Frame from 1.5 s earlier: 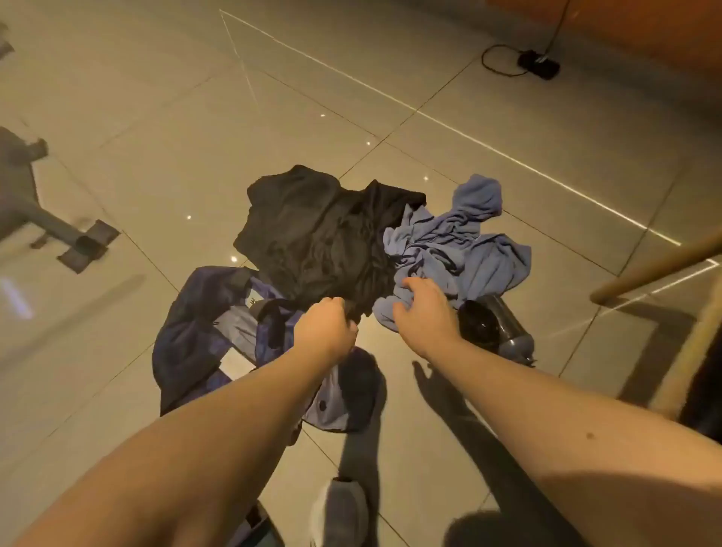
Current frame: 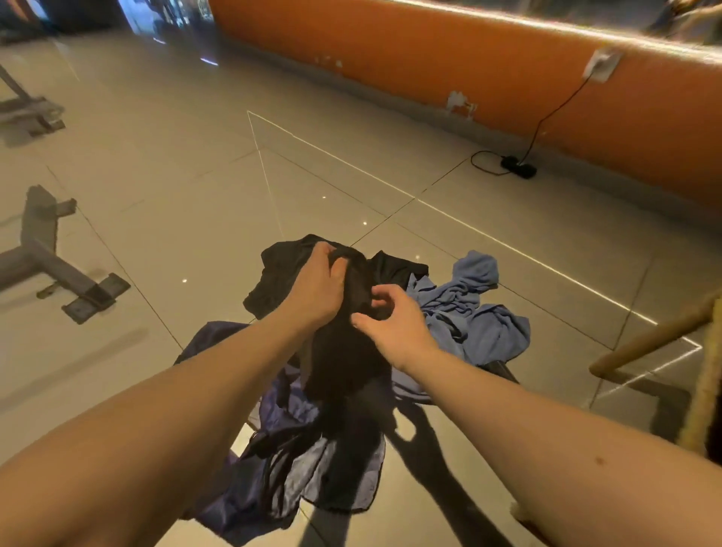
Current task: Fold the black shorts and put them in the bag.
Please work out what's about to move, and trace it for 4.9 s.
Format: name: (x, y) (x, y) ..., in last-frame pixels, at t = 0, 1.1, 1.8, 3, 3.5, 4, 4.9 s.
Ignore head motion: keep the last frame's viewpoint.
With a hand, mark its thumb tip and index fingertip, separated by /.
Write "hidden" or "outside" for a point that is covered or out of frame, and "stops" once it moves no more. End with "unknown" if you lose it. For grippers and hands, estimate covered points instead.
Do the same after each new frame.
black shorts: (344, 327) outside outside (522, 535) (526, 524) (560, 527) (523, 522)
left hand: (344, 253)/(342, 253) (608, 503)/(568, 445) (540, 477)/(492, 371) (522, 383)/(520, 381) (440, 408)/(462, 411) (598, 506)/(528, 401) (445, 379)/(461, 386)
right hand: (352, 313)/(369, 289) (669, 475)/(641, 485) (644, 452)/(615, 465) outside/(634, 507) (656, 479)/(612, 475) (694, 417)/(653, 406) (594, 494)/(585, 473)

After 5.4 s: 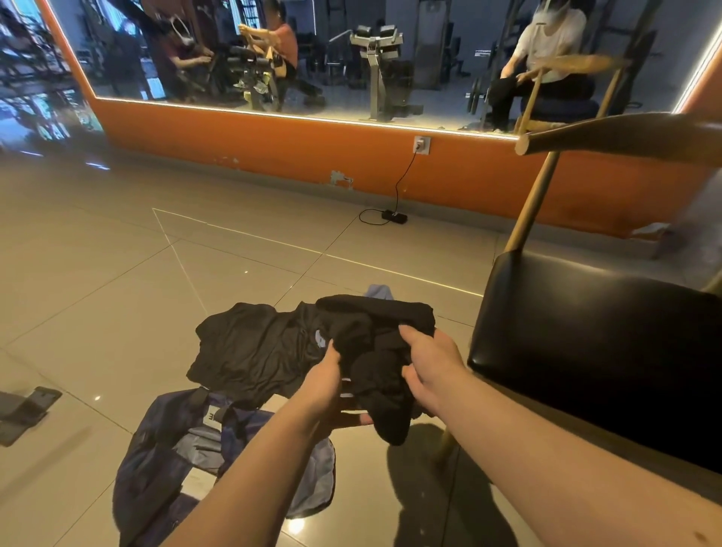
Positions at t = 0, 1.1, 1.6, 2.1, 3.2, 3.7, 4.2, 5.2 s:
black shorts: (378, 355) (368, 387) (382, 393) (372, 395) (396, 395) (375, 387) (355, 415) (371, 391)
left hand: (343, 336)/(370, 370) (359, 337)/(356, 341) (315, 334)/(312, 334) (377, 336)/(371, 296) (385, 387)/(371, 379) (328, 338)/(341, 345) (312, 322)/(324, 328) (318, 312)/(320, 330)
right hand: (397, 324)/(399, 319) (388, 387)/(385, 382) (446, 372)/(438, 381) (388, 382)/(399, 360) (406, 312)/(404, 319) (387, 321)/(400, 316) (412, 352)/(409, 353) (404, 333)/(398, 341)

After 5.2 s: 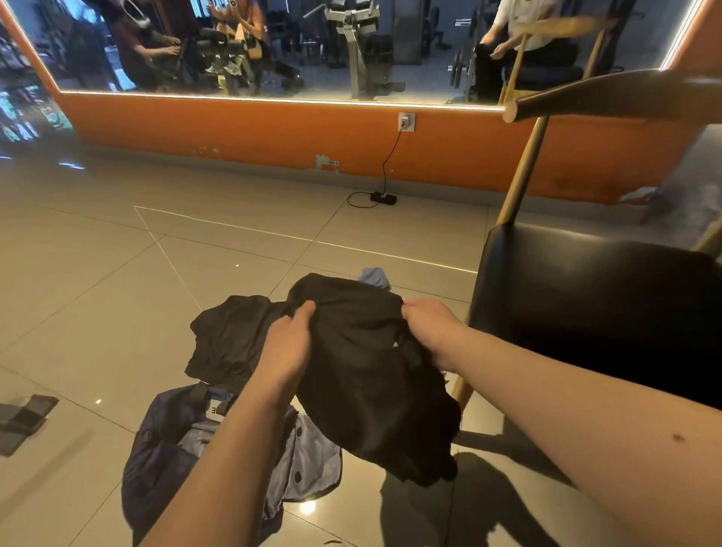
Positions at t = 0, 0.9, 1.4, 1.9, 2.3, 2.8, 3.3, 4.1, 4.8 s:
black shorts: (372, 372) (344, 389) (367, 336) (332, 322) (333, 287) (344, 315) (351, 309) (582, 344) (629, 328)
left hand: (312, 296)/(316, 315) (352, 331)/(345, 306) (338, 334)/(318, 342) (192, 252)/(209, 258) (198, 189)/(198, 192) (176, 208)/(188, 214) (216, 196)/(215, 213) (505, 227)/(460, 243) (571, 205)/(550, 202)
right hand: (401, 312)/(396, 320) (354, 295)/(350, 294) (342, 197)/(341, 207) (465, 198)/(465, 197) (435, 186)/(441, 188) (465, 187)/(464, 188) (460, 159)/(459, 192) outside outside

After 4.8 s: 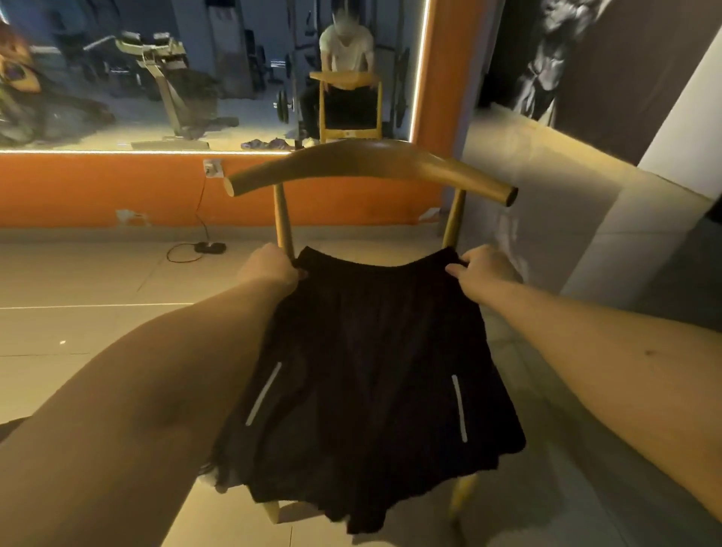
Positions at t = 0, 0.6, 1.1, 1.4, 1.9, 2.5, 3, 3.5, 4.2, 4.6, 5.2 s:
black shorts: (367, 383) (374, 370) (379, 359) (378, 359) (370, 360) (397, 365) (375, 365) (370, 364) (390, 358) stops
left hand: (304, 273)/(286, 273) (328, 283)/(314, 261) (368, 372)/(368, 361) (379, 398)/(371, 376) (361, 403)/(364, 381) (324, 372)/(322, 365) (305, 409)/(288, 393) (254, 391)/(253, 396) (459, 450)/(449, 390) (428, 382)/(425, 390) (404, 359)/(401, 361)
right hand: (445, 263)/(454, 268) (446, 288)/(459, 266) (479, 369)/(503, 373) (462, 373)/(482, 377) (458, 346)/(462, 350) (495, 369)/(531, 353) (351, 425)/(358, 391) (359, 412)/(353, 402) (513, 394)/(528, 383) (523, 382)/(519, 387) (465, 389)/(466, 357)

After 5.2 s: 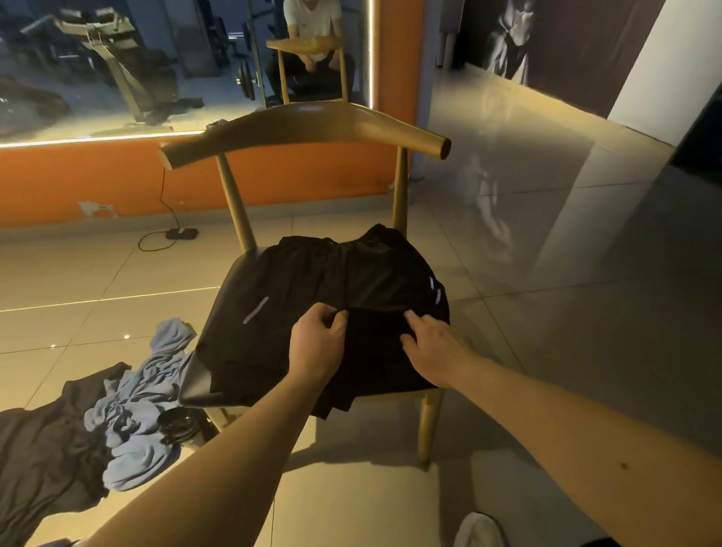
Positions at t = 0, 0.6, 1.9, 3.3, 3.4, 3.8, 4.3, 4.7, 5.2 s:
black shorts: (333, 316) (333, 319) (342, 315) (273, 335) (262, 336) (258, 336) (266, 335) (269, 322) (277, 347)
left hand: (343, 310)/(342, 313) (315, 316)/(312, 311) (383, 321)/(377, 318) (227, 345)/(232, 354) (215, 337)/(223, 347) (204, 361)/(208, 380) (243, 412)/(258, 341) (254, 388)/(265, 355) (246, 431)/(258, 374)
right hand: (402, 333)/(406, 305) (405, 312)/(397, 287) (424, 310)/(443, 309) (197, 293)/(223, 291) (193, 280)/(210, 288) (274, 326)/(273, 304) (337, 393)/(294, 351) (331, 379)/(314, 360) (362, 399)/(326, 371)

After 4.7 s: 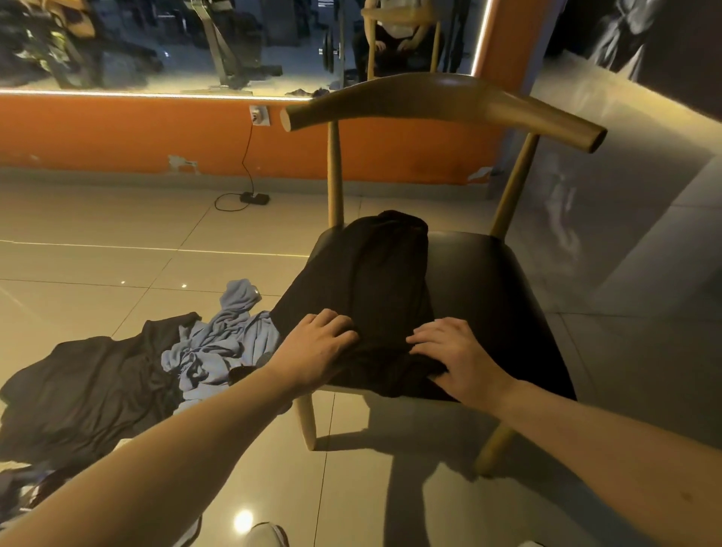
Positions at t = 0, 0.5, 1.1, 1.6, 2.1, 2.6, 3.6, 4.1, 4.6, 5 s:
black shorts: (367, 305) (372, 331) (389, 317) (382, 265) (383, 264) (380, 276) (398, 285) (359, 332) (156, 452) (132, 434)
left hand: (344, 369)/(358, 337) (330, 410)/(349, 356) (340, 340)/(357, 333) (358, 237)/(358, 246) (342, 215)/(341, 207) (379, 264)/(373, 243) (379, 270)/(356, 277) (331, 319)/(314, 326) (119, 433)/(132, 427) (101, 407)/(118, 406)
right hand: (424, 376)/(411, 352) (458, 404)/(422, 367) (447, 321)/(441, 318) (425, 230)/(422, 231) (429, 243)/(448, 207) (394, 257)/(400, 243) (416, 266)/(419, 276) (384, 317)/(380, 313) (156, 434)/(160, 444) (131, 432)/(125, 439)

